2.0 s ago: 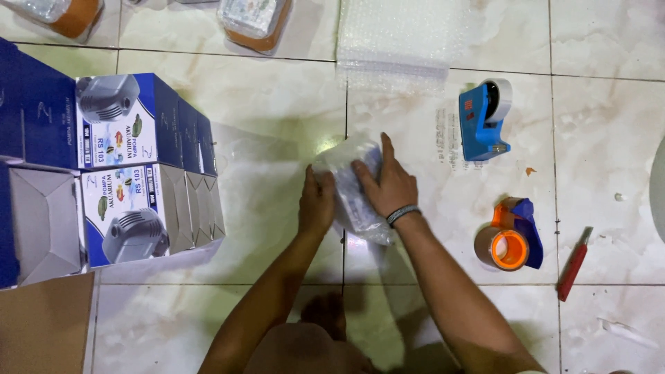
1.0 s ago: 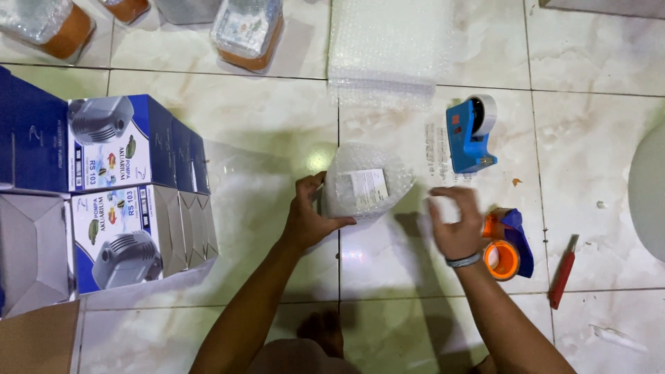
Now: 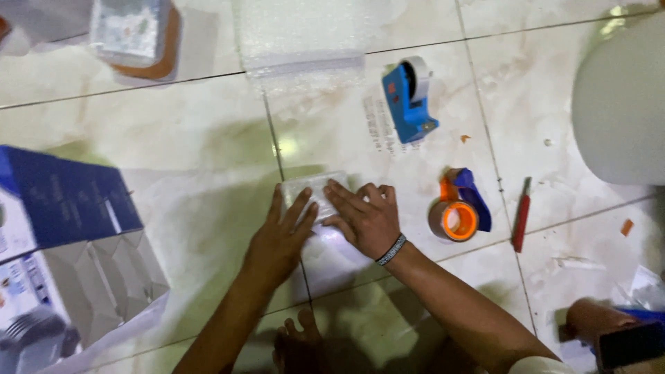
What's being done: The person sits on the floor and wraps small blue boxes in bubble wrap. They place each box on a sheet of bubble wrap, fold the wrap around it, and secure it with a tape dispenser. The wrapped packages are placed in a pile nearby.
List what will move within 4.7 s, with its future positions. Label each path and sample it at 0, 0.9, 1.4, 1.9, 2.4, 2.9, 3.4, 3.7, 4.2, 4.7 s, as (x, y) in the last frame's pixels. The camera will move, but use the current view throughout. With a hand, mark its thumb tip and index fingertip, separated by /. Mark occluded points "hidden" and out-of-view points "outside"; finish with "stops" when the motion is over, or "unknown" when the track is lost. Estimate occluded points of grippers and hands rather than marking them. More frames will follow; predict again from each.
bubble-wrapped box: (315, 197) (310, 211) (273, 206) (242, 187) (318, 221) (260, 208) (287, 207) (294, 209) (284, 203) (290, 220)
orange and blue tape gun: (460, 207) (352, 191) (297, 210) (312, 204) (335, 218) (302, 212) (328, 212) (352, 215) (372, 218) (408, 215)
left hand: (314, 238)/(316, 207) (302, 228)/(301, 210) (302, 248)/(278, 168) (232, 198)/(215, 159) (339, 246)/(323, 190) (282, 240)/(273, 176) (297, 240)/(293, 179) (307, 238)/(285, 183) (279, 204)/(263, 176) (255, 195)/(271, 196)
right hand: (328, 218)/(330, 190) (356, 224)/(345, 185) (299, 232)/(297, 206) (313, 219)/(308, 202) (357, 238)/(341, 212) (317, 230)/(306, 212) (331, 233)/(318, 210) (365, 238)/(345, 211) (392, 232)/(382, 215) (303, 253)/(293, 184)

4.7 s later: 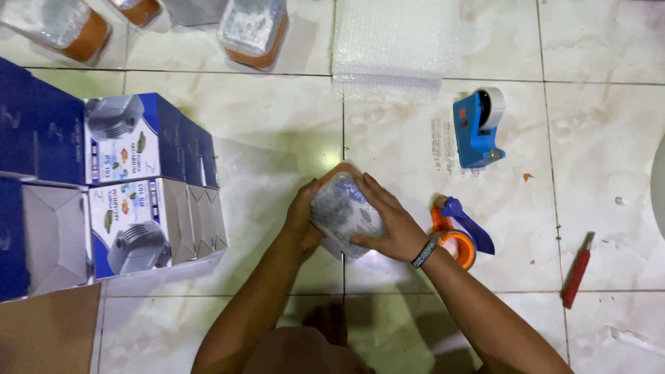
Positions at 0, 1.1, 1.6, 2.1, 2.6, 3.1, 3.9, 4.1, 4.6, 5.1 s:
orange and blue tape gun: (459, 233) (459, 233) (502, 204) (507, 213) stops
blue aquarium pump box: (133, 228) (133, 228) (133, 228) (133, 228) (133, 228) (133, 228) (176, 225) (314, 212) (384, 199) (365, 171)
bubble wrap sheet: (393, 42) (393, 42) (393, 42) outside outside (372, 156) (369, 172) (369, 172) (369, 172) (365, 190)
left hand: (320, 182)/(332, 188) (306, 247)/(295, 228) (306, 248)/(292, 226) (303, 249)/(290, 229) (304, 245)/(293, 225) (317, 212)/(314, 229) (317, 238)/(311, 240) (304, 239)/(322, 229) (368, 236)/(344, 190) (356, 268)/(355, 255)
right hand: (353, 242)/(358, 177) (389, 134)/(401, 112) (479, 209)/(525, 183) (387, 62)/(390, 48) (391, 71)/(393, 65) (362, 244)/(363, 238) (203, 263)/(173, 230) (351, 207)/(335, 178) (402, 218)/(387, 167) (381, 196)/(368, 154)

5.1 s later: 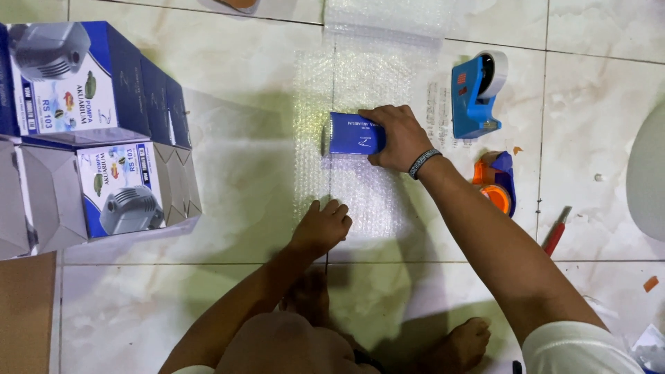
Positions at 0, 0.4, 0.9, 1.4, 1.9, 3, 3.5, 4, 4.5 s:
blue aquarium pump box: (355, 134) (356, 135) (361, 186) (354, 187) (342, 187) (360, 177) (367, 174) stops
bubble wrap sheet: (353, 156) (353, 154) (341, 147) (353, 156) (350, 157) (356, 178) (359, 175) stops
left hand: (341, 236)/(340, 223) (342, 218)/(341, 226) (351, 178)/(344, 173) (349, 184)/(339, 168) (340, 181)/(333, 173) (350, 216)/(353, 167) (362, 199)/(363, 180) stops
right hand: (372, 161)/(360, 115) (371, 162)/(361, 115) (353, 195)/(348, 169) (419, 192)/(421, 186) (350, 174)/(355, 167) (367, 188)/(362, 175) (477, 121)/(513, 103) (506, 115)/(510, 120) (458, 143)/(459, 141)

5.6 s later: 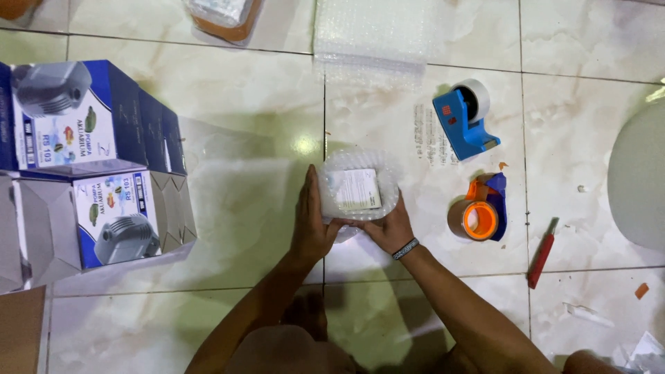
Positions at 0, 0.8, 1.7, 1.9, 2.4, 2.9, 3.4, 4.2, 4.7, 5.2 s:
blue aquarium pump box: (356, 191) (347, 206) (379, 195) (378, 195) (377, 196) (378, 194) (360, 215) (384, 189) (376, 178) (355, 180)
bubble wrap sheet: (359, 189) (347, 206) (379, 193) (379, 193) (377, 195) (376, 192) (362, 220) (386, 188) (377, 175) (355, 175)
left hand: (351, 217)/(318, 175) (336, 201)/(312, 146) (386, 230)/(385, 209) (385, 231)/(385, 209) (385, 230)/(386, 209) (398, 228)/(399, 213) (312, 167)/(308, 164) (368, 240)/(346, 159) (364, 218)/(341, 149) (350, 211)/(344, 177)
right hand: (351, 222)/(362, 189) (350, 208)/(353, 184) (487, 127)/(495, 134) (493, 131)/(499, 133) (493, 160)/(497, 158) (405, 202)/(411, 207) (365, 176)/(374, 175) (410, 173)/(409, 161) (407, 200)/(407, 199) (366, 204)/(368, 173)

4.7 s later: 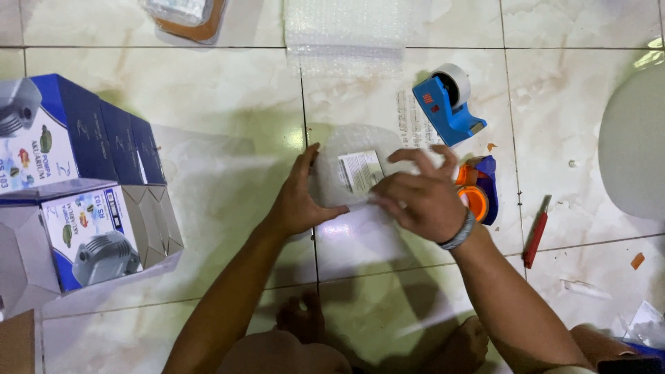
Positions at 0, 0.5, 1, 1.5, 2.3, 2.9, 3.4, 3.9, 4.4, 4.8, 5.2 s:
orange and blue tape gun: (476, 192) (476, 192) (476, 192) (475, 188) (394, 197) (352, 181) (367, 181) (410, 205) (346, 184) (348, 188) (382, 195)
blue aquarium pump box: (357, 172) (337, 176) (338, 185) (337, 181) (338, 182) (296, 167) (286, 166) (345, 189) (295, 171) (280, 166) (336, 183)
bubble wrap sheet: (357, 169) (336, 171) (338, 185) (337, 181) (338, 182) (296, 167) (286, 166) (345, 189) (295, 171) (280, 166) (336, 183)
left hand: (349, 214)/(319, 146) (335, 208)/(325, 175) (326, 190)/(293, 132) (318, 198)/(332, 186) (324, 192)/(334, 183) (282, 176)/(275, 127) (322, 201)/(336, 150) (343, 207)/(338, 159) (294, 192)/(288, 143) (309, 204)/(321, 151) (345, 214)/(331, 154)
right hand: (390, 192)/(390, 191) (351, 200)/(349, 168) (352, 185)/(347, 167) (454, 170)/(485, 153) (403, 211)/(386, 182) (349, 198)/(344, 171) (364, 202)/(359, 177) (414, 221)/(404, 197) (350, 203)/(341, 177) (351, 207)/(346, 183) (395, 219)/(376, 188)

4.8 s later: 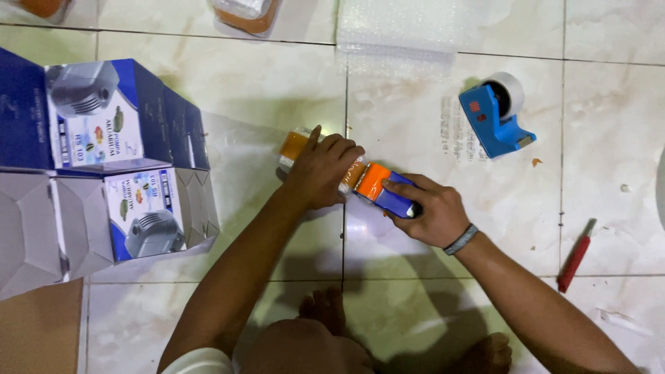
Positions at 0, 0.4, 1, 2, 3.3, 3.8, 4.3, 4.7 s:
orange and blue tape gun: (388, 191) (423, 202) (477, 244) hidden (486, 245) stops
blue aquarium pump box: (320, 161) (375, 184) (363, 186) outside hidden hidden hidden hidden
blue aquarium pump box: (97, 114) (97, 114) (97, 114) (97, 114) (97, 114) (97, 114) (94, 114) (224, 138)
bubble wrap sheet: (320, 161) (375, 184) (363, 186) outside hidden hidden hidden hidden
bubble wrap sheet: (400, 29) (400, 29) (400, 29) (400, 29) outside (368, 148) (364, 140) (372, 161)
left hand: (345, 202)/(364, 151) (381, 217)/(374, 155) (352, 161)/(351, 144) (304, 232)/(289, 204) (305, 228)/(292, 203) (314, 246)/(321, 222) (316, 256)/(327, 234) (343, 241)/(344, 235)
right hand: (389, 210)/(388, 186) (434, 228)/(417, 194) (466, 226)/(472, 196) outside (383, 56)/(385, 57) (342, 232)/(341, 226) (102, 107)/(170, 91) (253, 135)/(255, 95)

